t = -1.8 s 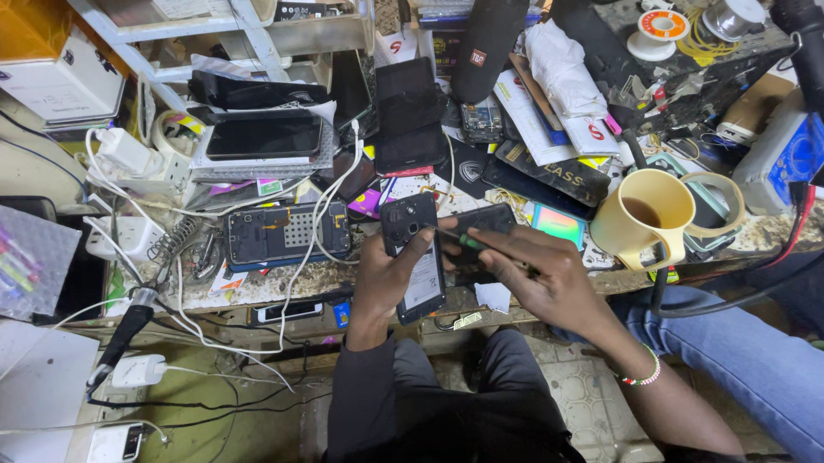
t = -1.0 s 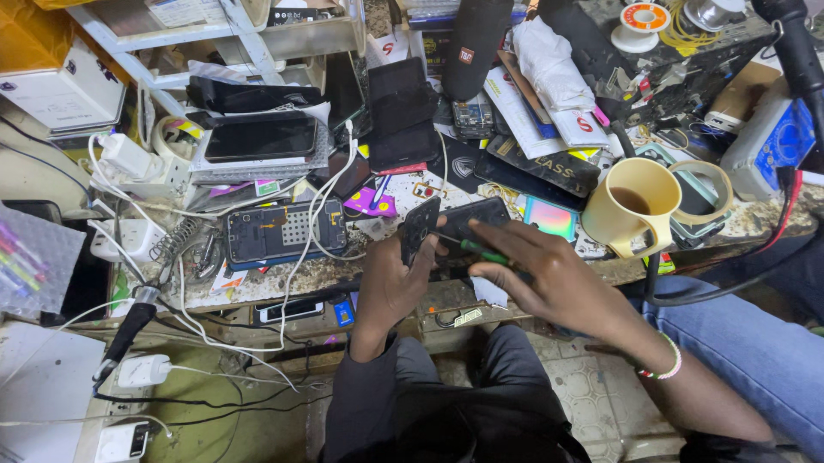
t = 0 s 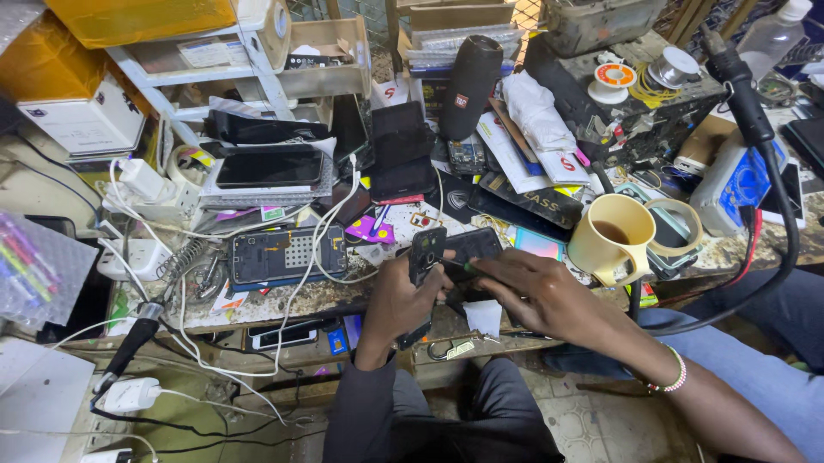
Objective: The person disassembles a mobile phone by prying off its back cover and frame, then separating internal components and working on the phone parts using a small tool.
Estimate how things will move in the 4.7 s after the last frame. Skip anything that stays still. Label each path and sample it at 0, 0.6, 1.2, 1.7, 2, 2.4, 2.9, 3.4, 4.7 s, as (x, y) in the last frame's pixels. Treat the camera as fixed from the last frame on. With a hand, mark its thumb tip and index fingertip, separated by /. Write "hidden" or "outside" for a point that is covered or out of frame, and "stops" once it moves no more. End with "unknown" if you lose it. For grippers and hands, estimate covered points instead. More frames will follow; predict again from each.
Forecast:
black phone with back cover removed: (422, 273) (419, 271) (422, 276) (423, 274) (422, 274) (424, 267) (427, 261) (400, 278) (413, 294)
small green-handled screwdriver: (482, 270) (479, 267) (478, 268) (476, 265) (507, 267) (456, 242) (457, 225) (473, 233) (478, 265)
left hand: (440, 262)/(450, 252) (439, 256)/(446, 251) (440, 259)/(448, 261) (437, 254)/(449, 254) (437, 247)/(448, 248) (441, 255)/(445, 256) (443, 263)/(449, 239) (408, 239)/(419, 230) (427, 261)/(441, 260)
right hand: (492, 284)/(473, 261) (482, 288)/(472, 265) (484, 285)/(475, 260) (484, 286)/(473, 253) (492, 274)/(487, 249) (445, 252)/(445, 239) (447, 243)/(456, 237) (465, 244)/(463, 224) (480, 278)/(467, 247)

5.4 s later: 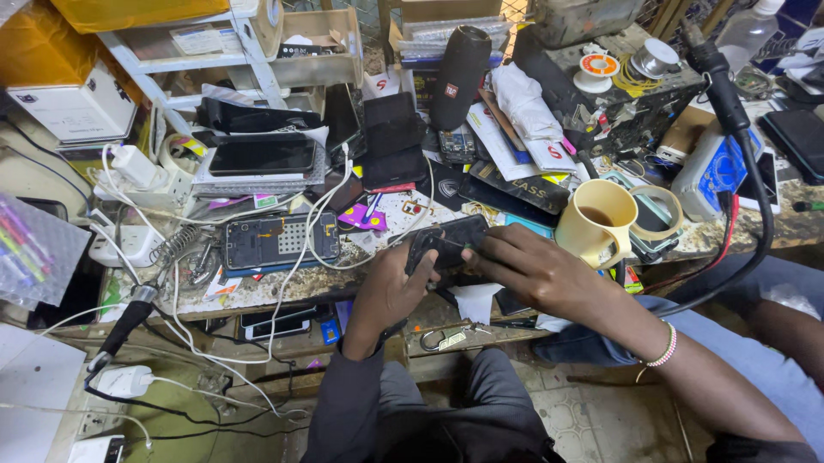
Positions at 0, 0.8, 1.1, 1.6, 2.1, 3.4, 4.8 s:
black phone with back cover removed: (415, 268) (414, 278) (416, 274) (421, 259) (435, 219) (422, 239) (409, 214)
small green-handled screwdriver: (482, 253) (490, 249) (496, 237) (493, 241) (489, 207) (478, 199) (473, 210)
left hand: (436, 248)/(441, 238) (435, 248)/(445, 234) (438, 244)/(448, 235) (441, 228)/(450, 220) (450, 211)/(449, 198) (439, 208)/(446, 207) (428, 194)/(429, 176)
right hand: (507, 273)/(468, 243) (486, 273)/(473, 249) (492, 279)/(474, 245) (489, 251)/(475, 224) (465, 212)/(469, 197) (474, 209)/(475, 196) (478, 224)/(465, 195)

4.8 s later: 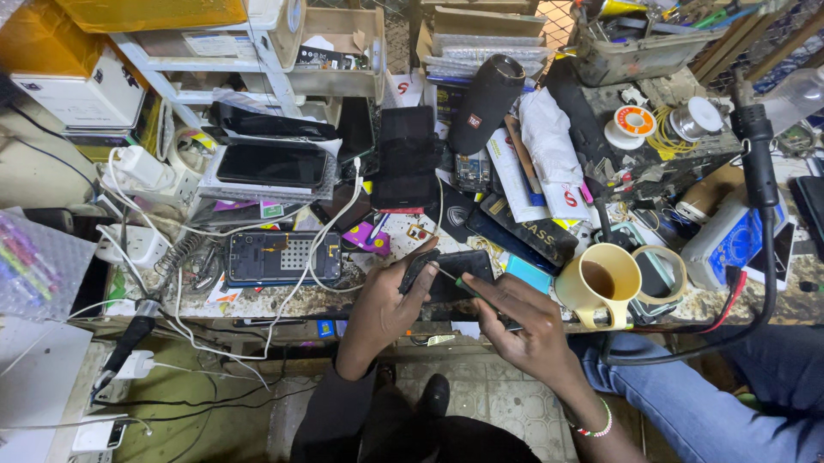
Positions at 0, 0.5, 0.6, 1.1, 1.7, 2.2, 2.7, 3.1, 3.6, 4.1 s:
black phone with back cover removed: (411, 283) (419, 282) (426, 278) (429, 278) (419, 281) (418, 287) (414, 287) (437, 288) (444, 284) (361, 288)
small green-handled screwdriver: (474, 291) (483, 294) (493, 290) (499, 293) (488, 283) (479, 291) (499, 289) (470, 275) (464, 258) (455, 266)
left hand: (432, 268)/(435, 242) (438, 269)/(441, 243) (449, 271)/(452, 244) (448, 270)/(453, 249) (441, 268)/(444, 248) (443, 269)/(444, 247) (438, 267)/(437, 246) (443, 287)/(439, 246) (447, 297)/(446, 248) (377, 252)/(378, 236)
right hand: (477, 304)/(469, 274) (488, 310)/(481, 273) (494, 310)/(482, 283) (491, 319)/(484, 282) (484, 318)/(473, 278) (482, 315)/(475, 288) (486, 301)/(490, 271) (451, 285)/(455, 271) (452, 279)/(460, 278) (464, 280)/(461, 272)

